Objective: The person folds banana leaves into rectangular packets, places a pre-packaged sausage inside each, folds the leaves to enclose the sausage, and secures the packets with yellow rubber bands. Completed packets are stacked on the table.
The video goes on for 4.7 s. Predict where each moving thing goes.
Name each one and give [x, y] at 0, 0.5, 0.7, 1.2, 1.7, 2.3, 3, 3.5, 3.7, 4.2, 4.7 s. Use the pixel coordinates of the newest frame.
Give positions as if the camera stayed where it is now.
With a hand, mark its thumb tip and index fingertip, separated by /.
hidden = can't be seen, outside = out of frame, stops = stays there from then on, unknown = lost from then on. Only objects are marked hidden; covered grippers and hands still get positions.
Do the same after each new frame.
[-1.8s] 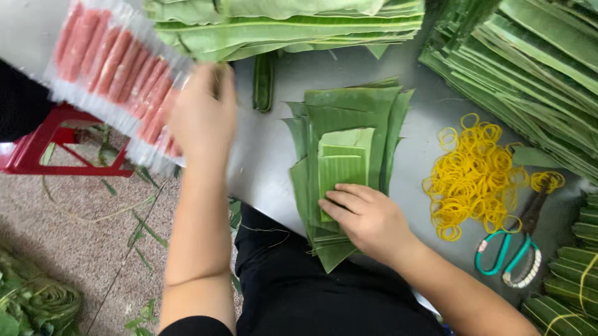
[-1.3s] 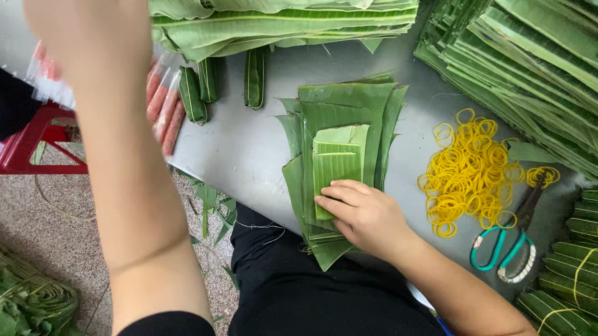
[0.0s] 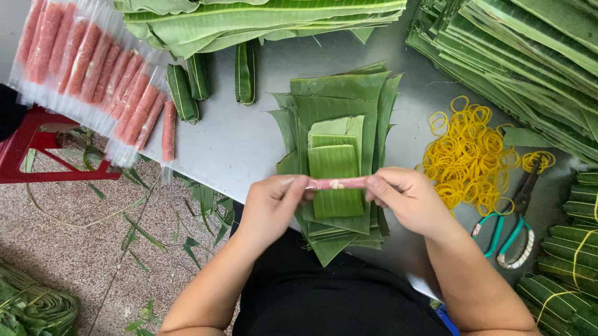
small light green leaf pieces: [335, 166] [338, 162] [340, 159] [340, 147] [335, 166] [342, 149] [341, 149] hidden hidden hidden hidden
green banana leaf wrapper: [335, 108] [335, 108] [335, 108] [335, 108] [343, 128] [340, 170] [337, 162] [339, 134] [337, 128] [328, 180] [337, 189]
left hand: [305, 182]/[312, 183] [330, 218]/[328, 186] [333, 190]/[334, 175] [331, 175]/[326, 160] [329, 240]/[337, 214] [333, 177]/[331, 164] [331, 169]/[328, 157] [333, 150]/[332, 129] [332, 146]/[332, 111] [335, 195]/[340, 161] [343, 213]/[334, 146]
right hand: [368, 180]/[367, 199] [359, 216]/[352, 188] [351, 190]/[348, 175] [350, 178]/[347, 162] [354, 195]/[343, 177] [350, 182]/[351, 167] [346, 174]/[348, 159] [351, 155]/[344, 139] [347, 148]/[348, 116] [354, 185]/[344, 143] [340, 231]/[347, 174]

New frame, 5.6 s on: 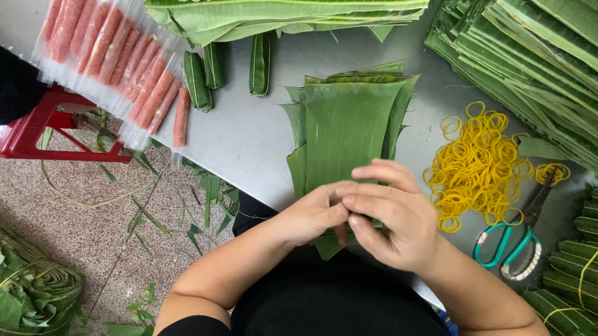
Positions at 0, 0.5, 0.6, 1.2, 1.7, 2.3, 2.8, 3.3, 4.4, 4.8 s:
green banana leaf wrapper: [366, 220] [369, 210] [367, 205] [376, 209] [359, 196] [347, 189] [322, 155] [343, 194] [222, 78] [230, 68]
yellow rubber band: hidden hidden hidden hidden hidden [358, 177] [338, 183] [370, 179] hidden hidden
left hand: [344, 212]/[372, 202] [351, 244]/[366, 174] [346, 231]/[368, 175] [362, 238]/[358, 173] [350, 239]/[339, 155] [344, 217]/[343, 146] [312, 167]/[336, 132] [362, 222]/[319, 153] [250, 122]/[219, 75] [266, 93]/[220, 44]
right hand: [353, 213]/[353, 200] [377, 186]/[364, 180] [381, 189]/[367, 177] [372, 186]/[358, 179] [444, 126]/[450, 131] [380, 208]/[371, 207] [348, 225]/[350, 217] [361, 200]/[344, 161] unknown

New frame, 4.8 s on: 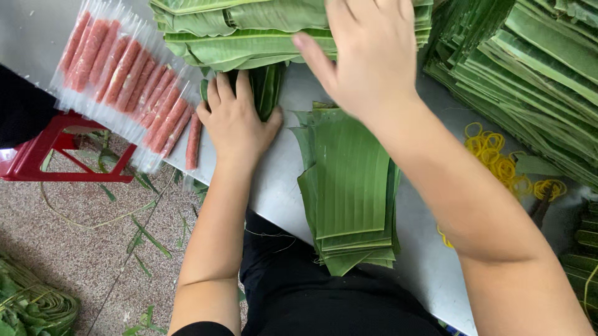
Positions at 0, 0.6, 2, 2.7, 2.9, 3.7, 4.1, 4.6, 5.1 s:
large pale banana leaf: hidden [372, 75] [380, 99] [389, 92] [359, 100] [360, 31] [337, 35] stops
light green leaf strips: hidden [252, 100] [265, 119] [225, 125] [213, 133] [131, 184] [355, 210] [345, 190] [354, 232]
left hand: [278, 112]/[237, 66] [304, 145]/[316, 138] [283, 143]/[296, 134] [236, 140]/[254, 119] [305, 153]/[312, 135] [206, 200]/[173, 157] [328, 200]/[347, 188] [353, 199]/[364, 186] [356, 240]/[357, 233]
right hand: [307, 58]/[330, 9] [385, 152]/[352, 155] [359, 172]/[345, 177] [348, 198]/[335, 186] [350, 175]/[347, 148] [389, 24]/[360, 34] [349, 218]/[328, 195] [353, 312]/[336, 266] [358, 221]/[360, 205]

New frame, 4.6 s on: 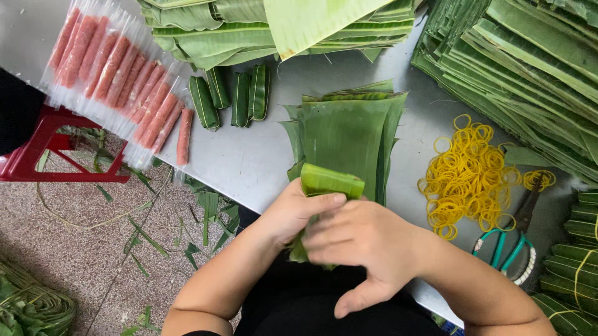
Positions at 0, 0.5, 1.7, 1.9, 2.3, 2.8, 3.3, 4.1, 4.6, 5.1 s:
plastic-wrapped pink sausage: [184, 136] [184, 136] [329, 177] [331, 181] [335, 180] hidden hidden hidden hidden hidden
light green leaf strips: [329, 185] [340, 227] [340, 158] [340, 158] [344, 155] [342, 146] [340, 147] [342, 163] [335, 158] hidden
left hand: [338, 194]/[350, 181] [342, 235]/[343, 228] [305, 174]/[319, 175] [310, 180]/[302, 186] [328, 193]/[321, 182] [336, 184]/[332, 171] [336, 189]/[332, 180] [333, 200]/[334, 183] [331, 179]/[329, 165] [335, 159]/[334, 143]
right hand: [337, 307]/[319, 261] [342, 216]/[344, 200] [357, 186]/[357, 192] [360, 182]/[368, 195] [348, 206]/[350, 188] [351, 189]/[345, 171] [350, 176]/[346, 161] [350, 203]/[348, 182] [346, 187]/[345, 170] [350, 161]/[348, 146]

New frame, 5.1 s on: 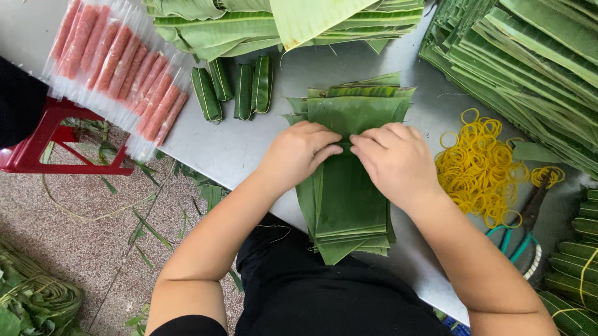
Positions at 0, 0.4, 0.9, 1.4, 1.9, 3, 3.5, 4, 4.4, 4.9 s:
green banana leaf wrapper: [346, 133] [346, 128] [338, 178] [353, 183] [344, 179] [372, 203] [366, 204] [356, 200] [352, 200] [356, 217]
yellow rubber band: hidden hidden hidden hidden hidden hidden hidden hidden [415, 141] [365, 175]
left hand: [339, 154]/[338, 138] [339, 151]/[343, 113] [357, 195]/[356, 159] [353, 221]/[349, 141] [354, 214]/[344, 157] [350, 218]/[378, 181] [367, 234]/[355, 177] [357, 248]/[343, 161] [349, 247]/[347, 161] [339, 239]/[348, 174]
right hand: [354, 156]/[351, 140] [353, 152]/[354, 121] [368, 172]/[365, 136] [350, 224]/[359, 169] [356, 216]/[352, 177] [386, 190]/[373, 180] [398, 162]/[394, 151] [450, 138]/[454, 136] [421, 149]/[428, 144] [388, 169]/[376, 175]

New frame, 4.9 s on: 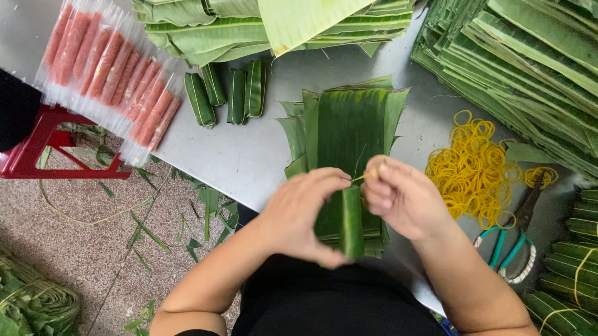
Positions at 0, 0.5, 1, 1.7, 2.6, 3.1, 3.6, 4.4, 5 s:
green banana leaf wrapper: [236, 96] [236, 96] [236, 96] [236, 96] [236, 96] [243, 110] [239, 138] stops
green banana leaf wrapper: [352, 220] [338, 186] [324, 199] [340, 211] [220, 94] [230, 106] [225, 131] stops
yellow rubber band: [361, 177] [332, 186] [351, 175] [358, 216] hidden hidden hidden hidden hidden
banded green leaf packet: [200, 100] [200, 100] [200, 100] [200, 100] [200, 97] [200, 96] [204, 134] stops
banded green leaf packet: [214, 85] [214, 85] [214, 85] [214, 85] [228, 83] [233, 82] [233, 99] stops
banded green leaf packet: [255, 89] [255, 89] [255, 89] [255, 89] [255, 89] [255, 113] [253, 138] stops
dark green banana leaf sheet: [352, 138] [352, 138] [352, 138] [352, 138] [352, 138] [352, 138] [352, 138] [351, 150] [342, 151]
left hand: [336, 242]/[343, 177] [334, 221]/[344, 153] [345, 224]/[300, 173] [331, 247]/[348, 168] [238, 109]/[203, 62] [263, 125]/[217, 84] [322, 175]/[318, 151] [362, 180]/[340, 163] [306, 171]/[309, 163]
right hand: [383, 172]/[372, 177] [342, 224]/[342, 217] [387, 171]/[341, 160] [361, 200]/[341, 180] [346, 198]/[339, 186] [343, 239]/[332, 184] [361, 187]/[368, 166] [374, 172]/[353, 154] [373, 162]/[363, 155]

